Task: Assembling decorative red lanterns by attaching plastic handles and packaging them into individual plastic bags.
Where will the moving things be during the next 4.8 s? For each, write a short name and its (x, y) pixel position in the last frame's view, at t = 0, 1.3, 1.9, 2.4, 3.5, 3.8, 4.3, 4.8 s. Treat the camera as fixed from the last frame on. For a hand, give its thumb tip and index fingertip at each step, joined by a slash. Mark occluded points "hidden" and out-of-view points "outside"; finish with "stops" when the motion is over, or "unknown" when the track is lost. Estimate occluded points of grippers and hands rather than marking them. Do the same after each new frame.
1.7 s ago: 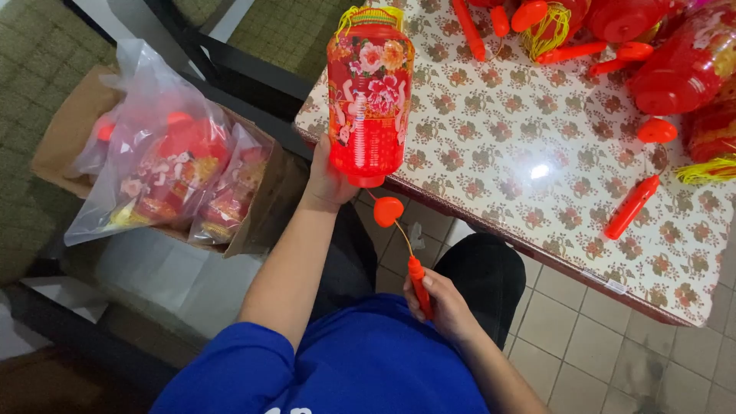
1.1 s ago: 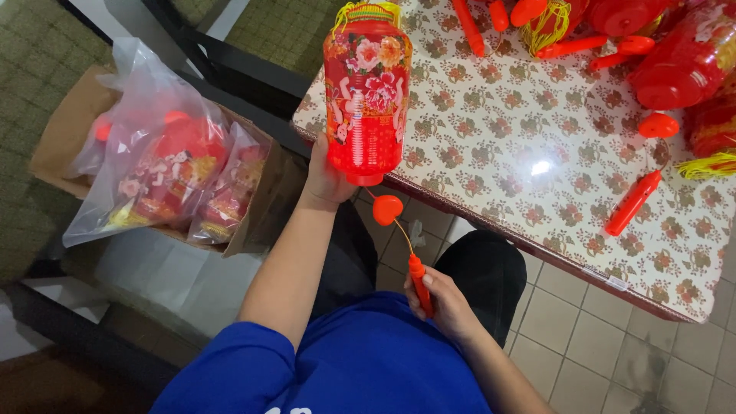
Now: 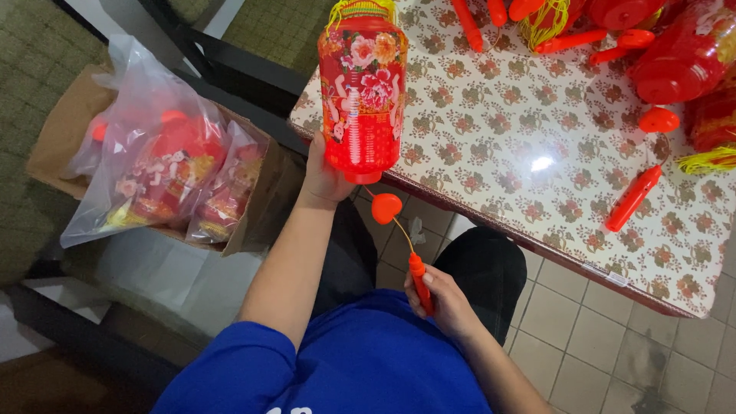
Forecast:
left hand: (319, 136)/(360, 101) (307, 125)/(356, 103) stops

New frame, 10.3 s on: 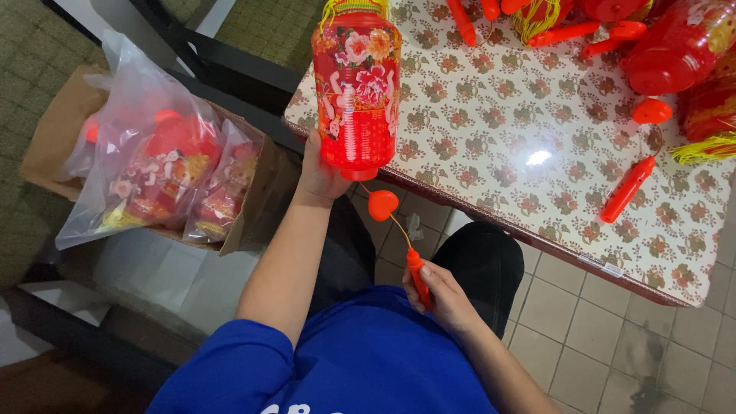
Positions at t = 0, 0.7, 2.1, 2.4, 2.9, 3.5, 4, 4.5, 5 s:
red floral lantern: (357, 91) (358, 91) (356, 94) (357, 94) (360, 87) (445, 52) (439, 44) stops
red plastic handle tube: (420, 283) (420, 283) (419, 285) (419, 285) (424, 277) (461, 259) (455, 257) (440, 256) (442, 257)
red handle cap on wire: (412, 254) (412, 255) (411, 256) (411, 255) (415, 248) (453, 220) (448, 215) (432, 215) (432, 215)
left hand: (304, 123)/(350, 98) (304, 123)/(351, 99) (305, 123)/(351, 102) (307, 123)/(352, 102) (315, 117)/(355, 96) (422, 45)/(362, 41) (392, 66)/(369, 66) (436, 218)/(446, 200) (438, 218)/(444, 207)
right hand: (422, 266)/(402, 284) (421, 270)/(403, 285) (420, 274)/(402, 283) (420, 273)/(403, 282) (423, 268)/(404, 275) (464, 243)/(436, 238) (459, 240)/(430, 226) (444, 241)/(418, 235) (442, 238)/(427, 265)

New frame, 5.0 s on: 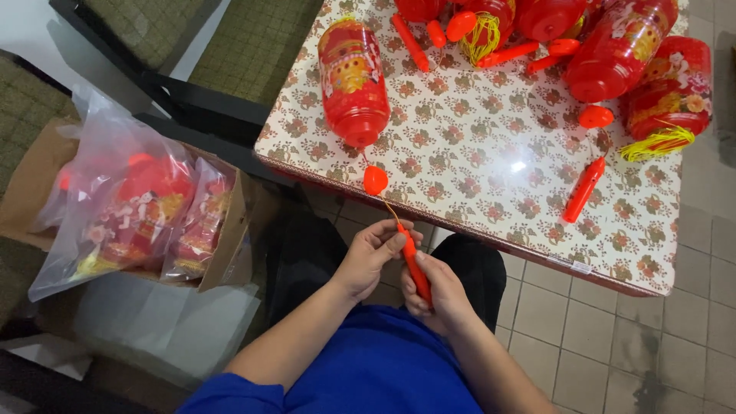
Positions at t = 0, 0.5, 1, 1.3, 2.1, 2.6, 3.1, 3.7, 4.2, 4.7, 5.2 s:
right hand: (415, 253)/(404, 281) (415, 253)/(402, 267) (412, 259)/(396, 249) (419, 253)/(401, 273) (404, 265)/(394, 252) (410, 260)/(390, 263) (410, 263)/(390, 264) (406, 265)/(401, 245) (410, 260)/(401, 253) (406, 261)/(401, 258) (407, 261)/(397, 259)

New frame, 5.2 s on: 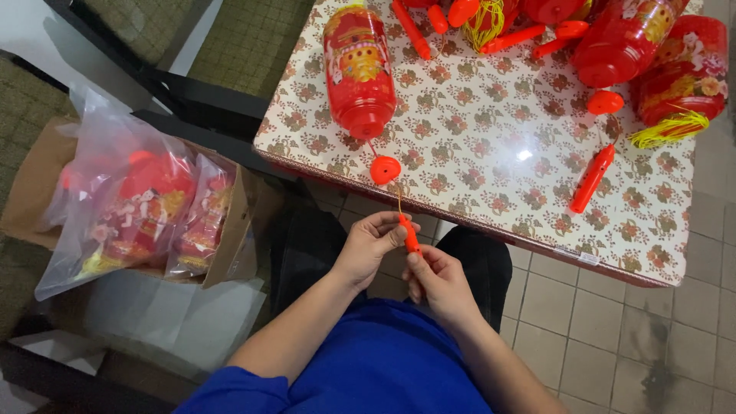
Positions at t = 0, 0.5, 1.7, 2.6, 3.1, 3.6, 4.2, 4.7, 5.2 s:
red plastic handle tube: (415, 255) (418, 262) (434, 265) (439, 254) (417, 258) (400, 294) (410, 291) (460, 213) (486, 170)
red handle cap on wire: (405, 221) (407, 223) (416, 195) (429, 190) stops
blue and white battery: hidden hidden (433, 229) (439, 219) (401, 237) (377, 285) (376, 265) (376, 248) (441, 149)
left hand: (410, 226)/(412, 215) (412, 226)/(413, 215) (421, 201)/(418, 190) (342, 161)/(326, 137) (342, 200)/(370, 198) (392, 263)/(408, 271) (390, 280)/(409, 280) (366, 250)/(377, 243) (435, 153)/(444, 151)
right hand: (410, 255)/(400, 253) (410, 253)/(402, 253) (435, 242)/(419, 242) (440, 231)/(423, 228) (407, 251)/(396, 241) (387, 303)/(386, 287) (402, 293)/(399, 291) (453, 222)/(458, 206) (478, 173)/(487, 162)

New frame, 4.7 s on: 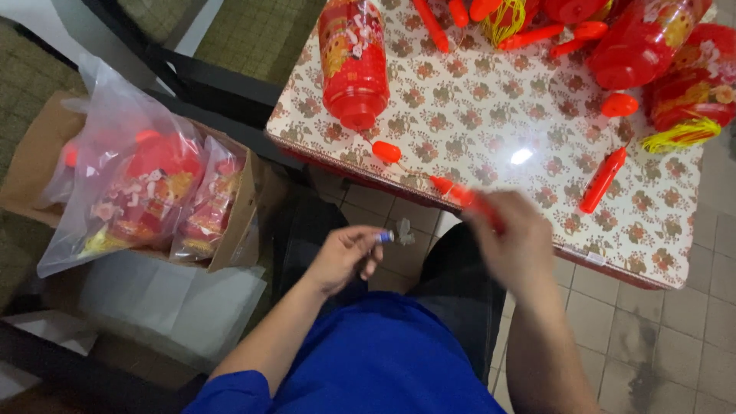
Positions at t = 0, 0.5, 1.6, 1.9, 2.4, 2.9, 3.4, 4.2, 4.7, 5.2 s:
red plastic handle tube: (474, 204) (499, 163) (498, 163) (498, 165) (438, 230) (427, 229) (429, 233) (418, 233) stops
red handle cap on wire: (440, 184) (440, 184) (440, 184) (443, 181) (419, 209) (406, 205) (405, 207) (396, 204) stops
blue and white battery: (383, 237) (453, 140) (475, 139) stops
left hand: (375, 239)/(385, 232) (448, 144)/(458, 141) (476, 135)/(476, 116) (434, 192)/(444, 168) (417, 198)/(419, 194) (406, 195)/(403, 188) (415, 204)/(410, 191) (407, 206)/(401, 186) (406, 205)/(401, 186) (406, 206)/(404, 192)
right hand: (466, 213)/(473, 196) (491, 165)/(500, 155) (492, 165)/(500, 154) (491, 165)/(502, 155) (425, 231)/(437, 217) (416, 231)/(428, 215) (417, 232)/(426, 220) (404, 245)/(423, 227) (428, 225)/(405, 248) (420, 230)/(409, 257)

